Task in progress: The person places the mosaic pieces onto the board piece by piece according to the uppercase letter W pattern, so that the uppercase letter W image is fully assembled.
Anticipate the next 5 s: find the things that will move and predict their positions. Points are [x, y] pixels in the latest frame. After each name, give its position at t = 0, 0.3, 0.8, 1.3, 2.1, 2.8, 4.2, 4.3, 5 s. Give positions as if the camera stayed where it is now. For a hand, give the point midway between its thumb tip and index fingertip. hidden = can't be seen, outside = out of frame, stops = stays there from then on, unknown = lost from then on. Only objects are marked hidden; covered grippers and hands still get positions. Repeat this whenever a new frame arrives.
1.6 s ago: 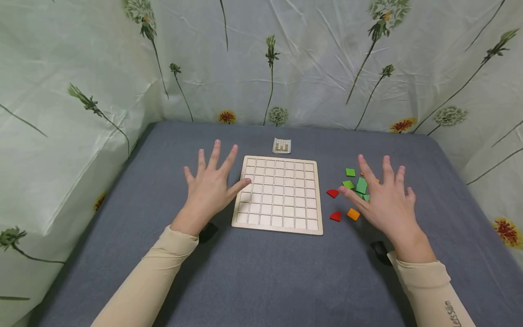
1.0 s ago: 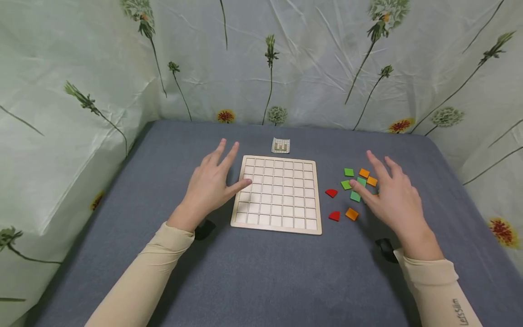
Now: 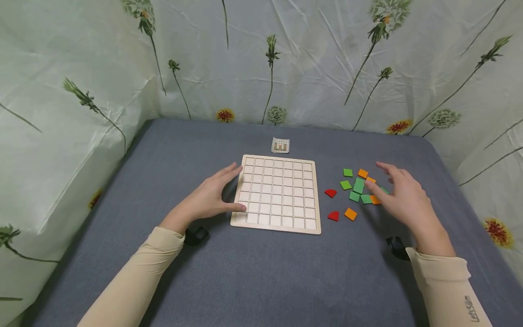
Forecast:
left hand: [241, 188] [241, 195] [240, 200] [239, 203] unknown
right hand: [371, 172] [374, 177] [375, 182] [366, 183] [360, 184] [359, 184] [363, 182] stops

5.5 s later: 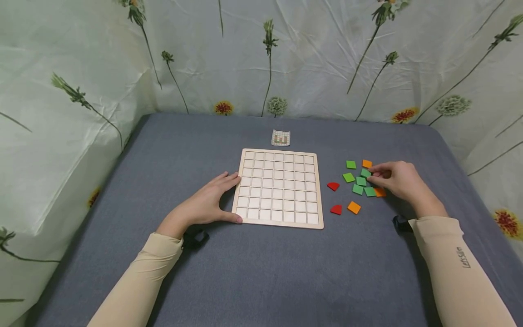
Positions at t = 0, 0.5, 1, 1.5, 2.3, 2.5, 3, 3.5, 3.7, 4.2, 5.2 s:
mint green square tile: [365, 173] [364, 168] [350, 164] [335, 162] [322, 162] [319, 162] [312, 163] [307, 165] [305, 166] [301, 170] [299, 174]
right hand: [369, 176] [366, 171] [352, 167] [337, 165] [323, 165] [320, 165] [314, 166] [309, 167] [307, 168] [303, 172] [302, 176]

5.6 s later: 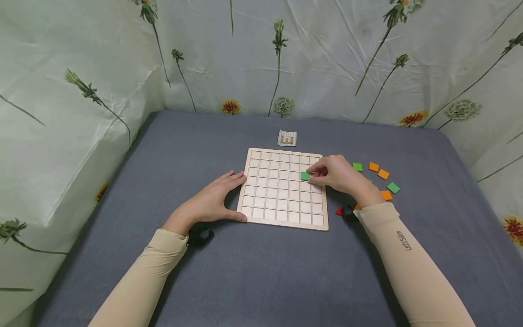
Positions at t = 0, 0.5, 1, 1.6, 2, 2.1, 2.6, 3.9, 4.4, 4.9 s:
right hand: [308, 178] [308, 178] [307, 178] [316, 166] [340, 154] [347, 153] [368, 156] [373, 166] stops

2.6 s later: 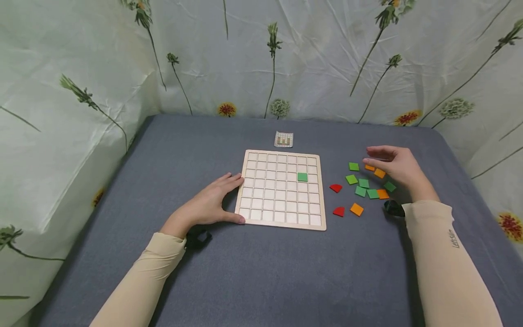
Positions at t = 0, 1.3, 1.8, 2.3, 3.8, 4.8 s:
orange square tile: [370, 167] [370, 166] [370, 165] [370, 165] [346, 163] [315, 178]
right hand: [364, 155] [369, 166] [370, 166] [371, 167] [345, 166] [314, 181]

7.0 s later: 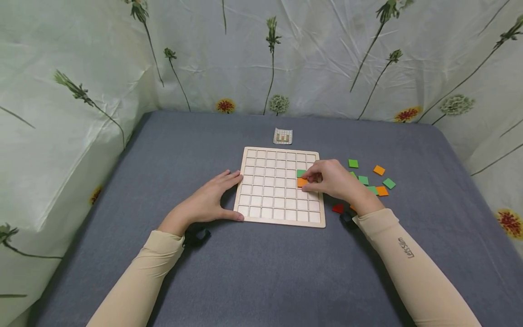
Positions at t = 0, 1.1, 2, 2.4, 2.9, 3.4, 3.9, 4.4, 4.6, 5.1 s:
right hand: [301, 187] [302, 185] [323, 170] [341, 164] [350, 161] [352, 163] stops

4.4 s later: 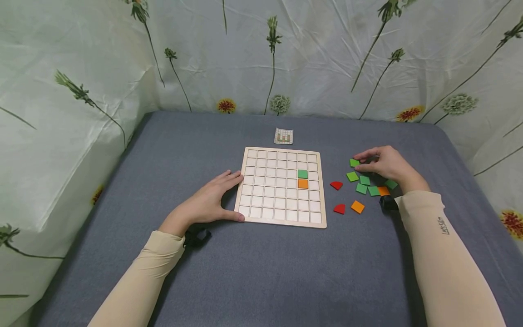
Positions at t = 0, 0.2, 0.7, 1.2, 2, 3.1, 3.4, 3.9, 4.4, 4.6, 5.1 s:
lime green square tile: [355, 163] [355, 163] [354, 162] [351, 164] [336, 173] [304, 192] stops
right hand: [354, 164] [354, 165] [353, 165] [350, 166] [336, 178] [303, 196] stops

